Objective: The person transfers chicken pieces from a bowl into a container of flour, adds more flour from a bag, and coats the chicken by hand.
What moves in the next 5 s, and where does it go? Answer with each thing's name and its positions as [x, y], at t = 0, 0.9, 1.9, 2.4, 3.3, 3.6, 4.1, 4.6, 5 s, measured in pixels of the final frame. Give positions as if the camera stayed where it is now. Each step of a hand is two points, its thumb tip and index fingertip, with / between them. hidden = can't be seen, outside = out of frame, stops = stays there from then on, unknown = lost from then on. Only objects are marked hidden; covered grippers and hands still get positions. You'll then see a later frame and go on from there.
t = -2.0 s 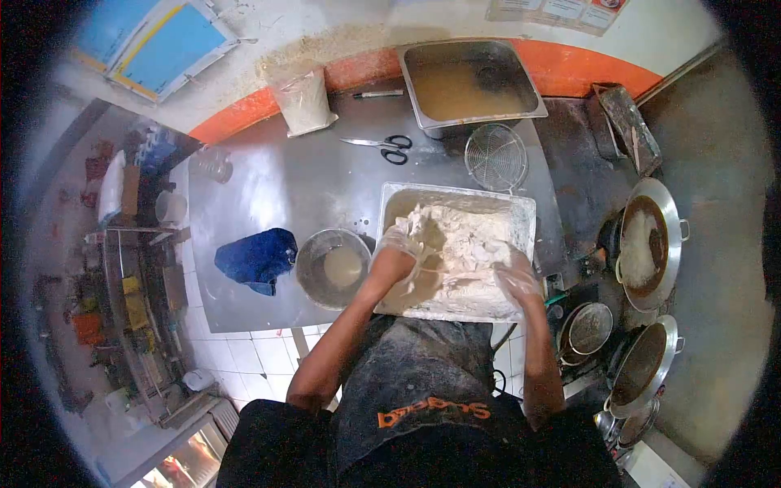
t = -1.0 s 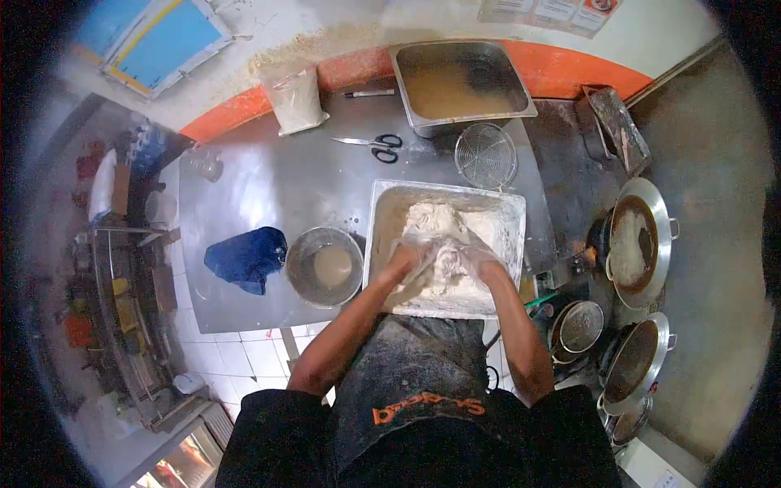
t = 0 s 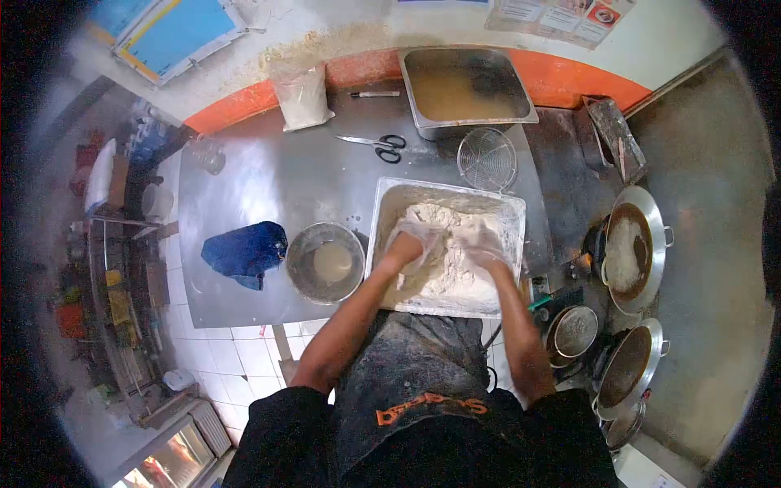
flour-coated chicken pieces: [447, 244] [468, 233] [444, 240] [454, 229] [441, 240] stops
left hand: [434, 236]/[430, 231] [445, 246]/[439, 240] [426, 244]/[422, 237] [436, 230]/[438, 213] [467, 298]/[467, 285] [488, 303]/[484, 293] [477, 289]/[475, 279] [466, 254]/[469, 244] [490, 244]/[492, 234]
right hand: [455, 236]/[478, 213] [496, 255]/[501, 223] [450, 232]/[457, 216] [473, 236]/[478, 206] unknown

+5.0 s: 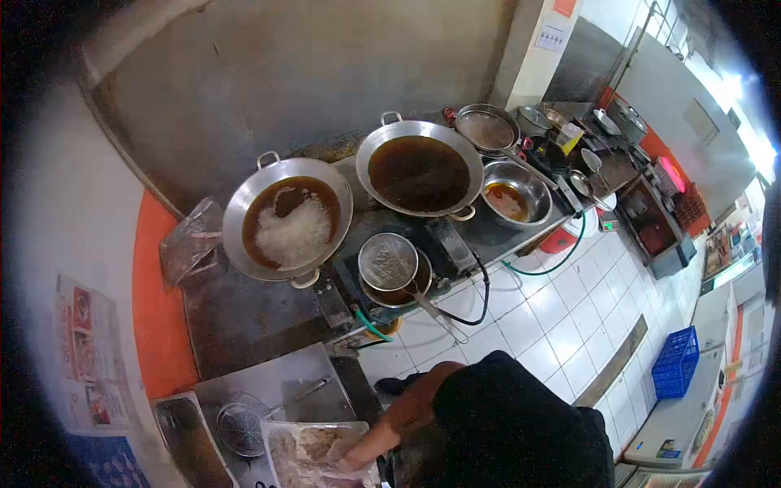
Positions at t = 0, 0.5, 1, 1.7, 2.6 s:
clear plastic bag of flour: outside outside outside outside [294, 482]
left hand: [307, 440]/[300, 432] [333, 475]/[319, 468] outside outside outside

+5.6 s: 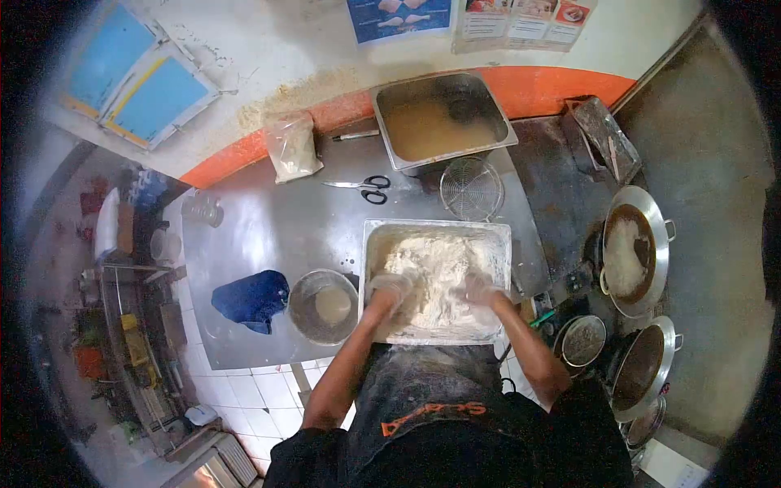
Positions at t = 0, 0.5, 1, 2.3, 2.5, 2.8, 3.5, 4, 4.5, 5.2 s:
flour-coated chicken pieces: [434, 278] [430, 280] [435, 281] [432, 276] [433, 274] [430, 274] [432, 278] [440, 271] [428, 275] [444, 264]
left hand: [405, 290]/[396, 279] [413, 275]/[412, 272] [408, 275]/[411, 270] [415, 272]/[413, 265] [406, 267]/[403, 255] [412, 266]/[412, 258] [420, 288]/[419, 288] [418, 265]/[415, 262] [421, 297]/[417, 296] [419, 267]/[413, 262]
right hand: [438, 286]/[447, 276] [436, 272]/[447, 263] [453, 257]/[445, 256] [448, 265]/[456, 255] [457, 266]/[460, 250] [445, 281]/[443, 259] [450, 270]/[452, 263] [457, 257]/[463, 253] [452, 295]/[457, 284] [459, 271]/[461, 256]

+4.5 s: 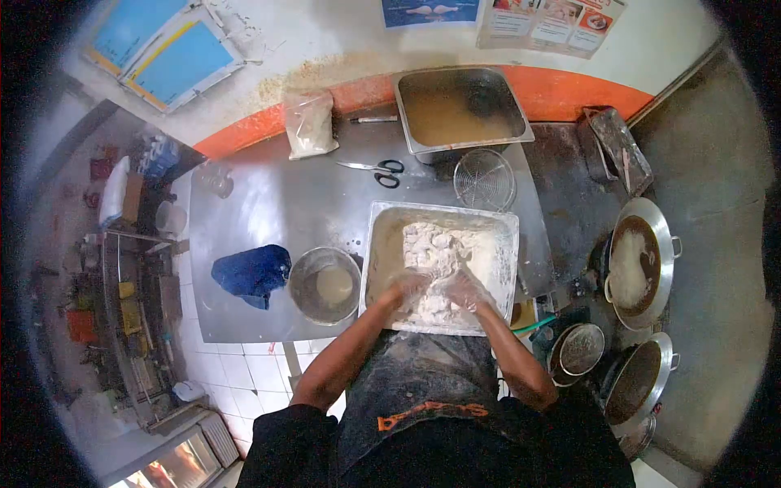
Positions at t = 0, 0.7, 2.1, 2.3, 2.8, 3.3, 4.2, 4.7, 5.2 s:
flour-coated chicken pieces: [433, 265] [451, 254] [456, 251] [447, 260] [442, 254] [454, 247] [448, 257] [444, 256] [452, 262]
left hand: [423, 287]/[420, 286] [425, 255]/[420, 250] [432, 247]/[423, 244] [422, 263]/[420, 255] [423, 262]/[424, 261] [430, 269]/[430, 255] [428, 262]/[429, 258] [434, 247]/[429, 245] [430, 268]/[427, 264]
right hand: [455, 288]/[461, 278] [465, 263]/[469, 249] [469, 249]/[478, 242] [459, 273]/[464, 259] [462, 271]/[460, 262] [480, 251]/[475, 238] [463, 267]/[462, 264] [444, 258]/[450, 247] [469, 280]/[471, 265]

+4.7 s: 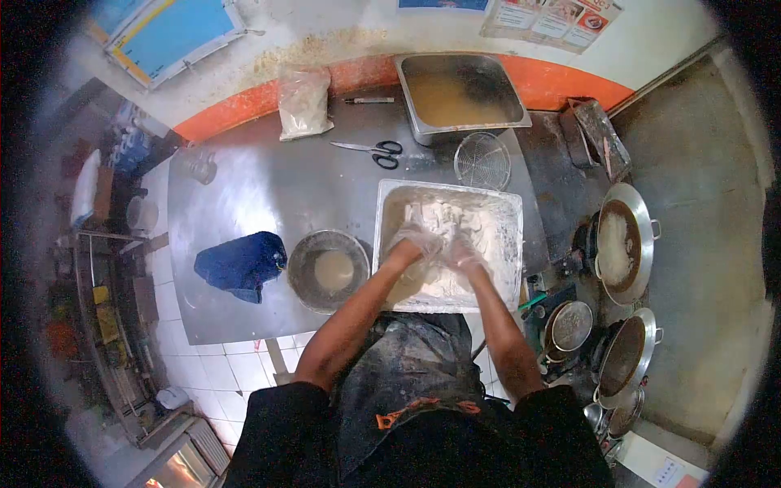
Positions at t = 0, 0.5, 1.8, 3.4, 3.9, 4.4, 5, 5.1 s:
flour-coated chicken pieces: [441, 238] [448, 244] [451, 240] [457, 236] [448, 237] [458, 249] [436, 238] [436, 238]
left hand: [432, 229]/[424, 228] [426, 250]/[422, 247] [428, 235]/[429, 235] [443, 232]/[438, 223] [435, 244]/[430, 235] [440, 241]/[436, 237] [477, 279]/[474, 269] [473, 279]/[470, 273]
right hand: [440, 240]/[445, 229] [467, 261]/[466, 247] [472, 243]/[474, 224] [472, 221]/[474, 222] [465, 236]/[463, 231] [477, 244]/[478, 230] [493, 256]/[492, 253] [491, 256]/[490, 253]

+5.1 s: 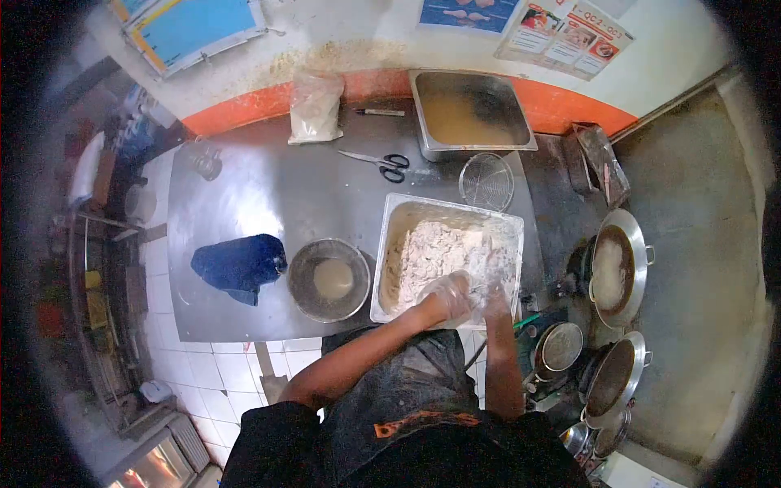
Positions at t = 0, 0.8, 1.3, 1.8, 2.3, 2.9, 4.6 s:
flour-coated chicken pieces: [436, 254] [436, 254] [449, 255] [451, 257] [451, 261] [452, 264] [445, 259]
left hand: [470, 296]/[467, 290] [478, 306]/[479, 301] [439, 269]/[428, 259] [438, 257]/[433, 246] [437, 253]/[429, 245] [428, 253]/[424, 246] [456, 258]/[447, 249]
right hand: [489, 274]/[488, 271] [485, 270]/[484, 267] [471, 261]/[473, 256] [474, 264]/[480, 243] [464, 268]/[470, 242] [471, 267]/[477, 245] [456, 277]/[460, 254]

